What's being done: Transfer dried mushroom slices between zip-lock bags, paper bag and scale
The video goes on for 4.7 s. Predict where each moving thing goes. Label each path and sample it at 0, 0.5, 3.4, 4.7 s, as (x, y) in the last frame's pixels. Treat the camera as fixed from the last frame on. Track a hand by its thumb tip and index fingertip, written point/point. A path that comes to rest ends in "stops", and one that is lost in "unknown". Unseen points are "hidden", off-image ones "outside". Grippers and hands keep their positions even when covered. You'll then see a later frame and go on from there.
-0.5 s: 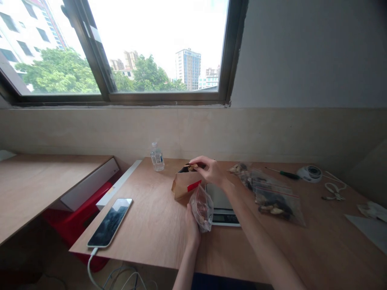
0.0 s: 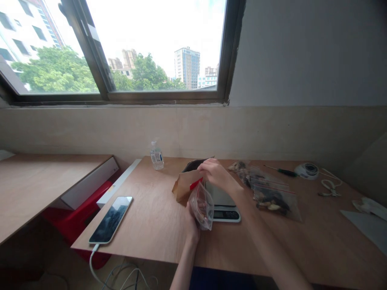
right hand: (202, 170)/(198, 174) (216, 189)/(210, 191) (212, 180)/(201, 178) (199, 157)/(196, 157)

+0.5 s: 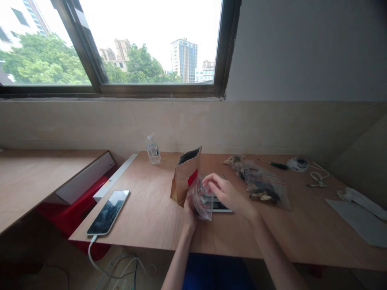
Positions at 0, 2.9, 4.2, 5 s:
clear zip-lock bag: (201, 199) (202, 199) (205, 200) (210, 204)
left hand: (190, 194)/(198, 190) (190, 192)/(196, 189) (192, 192)/(196, 188) (201, 196)/(199, 187)
right hand: (211, 181)/(206, 183) (207, 172)/(197, 170) (195, 150)/(192, 150) (212, 185)/(210, 189)

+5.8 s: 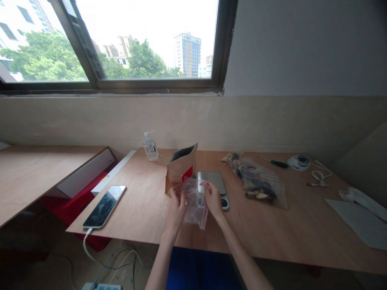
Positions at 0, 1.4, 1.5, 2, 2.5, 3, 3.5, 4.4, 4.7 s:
clear zip-lock bag: (195, 203) (176, 206) (176, 205) (174, 209) stops
clear zip-lock bag: (265, 192) (261, 192) (260, 192) (202, 192) (196, 199) (197, 204) (197, 206) (193, 191) (184, 188)
left hand: (185, 192)/(182, 187) (187, 199)/(188, 189) (188, 196)/(190, 188) (209, 195)/(214, 202) (201, 197)/(203, 201) (197, 199)/(204, 203) (201, 201)/(206, 212) (199, 206)/(192, 188) (188, 196)/(187, 188)
right hand: (205, 183)/(200, 186) (263, 183)/(263, 185) (264, 183)/(263, 184) (209, 191)/(206, 197) (200, 200)/(196, 202) (199, 204)/(196, 199) (202, 203)/(198, 211) (210, 175)/(207, 174) (192, 188)/(186, 185)

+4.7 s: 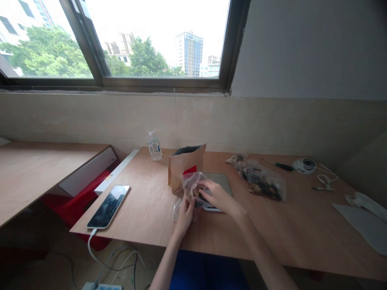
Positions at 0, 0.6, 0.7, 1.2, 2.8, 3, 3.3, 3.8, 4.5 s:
dried mushroom slice with pale stem: hidden hidden hidden hidden (200, 169) (194, 146) (186, 148) hidden hidden
left hand: (195, 198)/(193, 189) (198, 202)/(199, 203) (198, 202)/(199, 203) (194, 199)/(187, 186) unknown
right hand: (201, 190)/(194, 186) (193, 198)/(184, 187) (193, 199)/(185, 190) (195, 190)/(194, 188) (202, 171)/(206, 166) (196, 150)/(198, 143) (185, 150)/(184, 146) (195, 155)/(188, 152) (194, 194)/(192, 196)

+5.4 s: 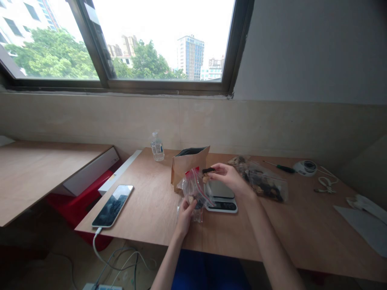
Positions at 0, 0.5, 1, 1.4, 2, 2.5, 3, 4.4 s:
dark dried mushroom slice: (207, 172) (192, 150) hidden hidden hidden hidden hidden hidden
right hand: (209, 174)/(209, 170) (190, 151)/(190, 149) (197, 154)/(189, 149) (210, 189)/(208, 192) (202, 201)/(198, 195) (201, 199)/(198, 190) (203, 191)/(200, 187) (193, 156)/(188, 158)

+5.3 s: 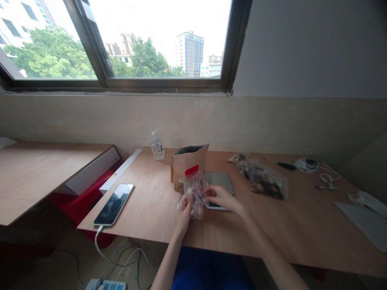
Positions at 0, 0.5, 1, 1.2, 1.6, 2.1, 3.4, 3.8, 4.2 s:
clear zip-lock bag: (195, 190) (194, 190) (194, 191) (195, 190) (197, 189) (196, 190) (192, 197) (204, 199) (198, 201)
dark dried mushroom slice: hidden hidden hidden (202, 187) (207, 150) hidden hidden hidden hidden
left hand: (193, 197)/(197, 195) (194, 196)/(197, 196) (192, 196)/(195, 194) (192, 196)/(195, 194) (193, 197)/(195, 194) (195, 196)/(197, 195) (187, 200)/(187, 196) (200, 208)/(199, 204) (190, 196)/(193, 196)
right hand: (204, 199)/(203, 196) (201, 193)/(201, 194) (201, 195)/(199, 197) (203, 186)/(201, 189) (207, 146)/(205, 147) (188, 148)/(185, 145) (203, 159)/(200, 151) (207, 185)/(207, 185) (204, 186)/(200, 188)

